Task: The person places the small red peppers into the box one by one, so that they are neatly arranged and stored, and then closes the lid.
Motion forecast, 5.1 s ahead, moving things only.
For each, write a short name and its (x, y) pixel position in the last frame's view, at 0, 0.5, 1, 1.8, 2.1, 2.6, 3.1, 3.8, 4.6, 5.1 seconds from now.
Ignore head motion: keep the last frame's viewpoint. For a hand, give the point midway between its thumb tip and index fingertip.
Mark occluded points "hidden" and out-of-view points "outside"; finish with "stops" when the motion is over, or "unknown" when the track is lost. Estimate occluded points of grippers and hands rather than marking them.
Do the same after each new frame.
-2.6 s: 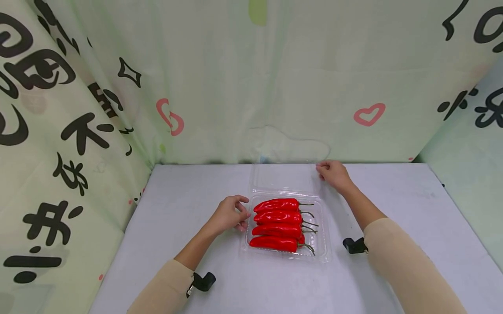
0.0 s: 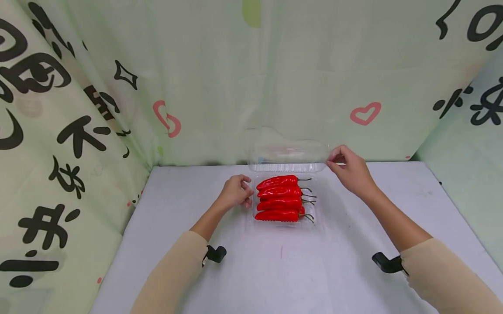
right hand: (336, 162) (338, 172) (338, 183) (337, 193) (336, 196) (339, 200) (336, 202) stops

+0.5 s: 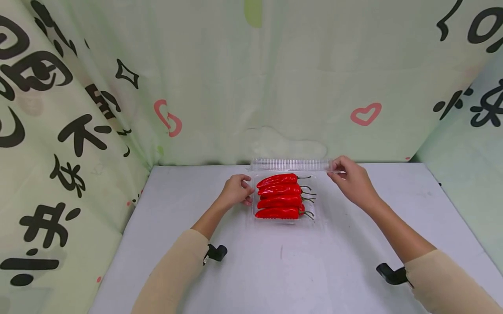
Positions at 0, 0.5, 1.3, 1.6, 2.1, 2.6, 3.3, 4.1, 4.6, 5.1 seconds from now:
right hand: (338, 172) (338, 183) (337, 193) (337, 196) (339, 200) (336, 203) (334, 206) stops

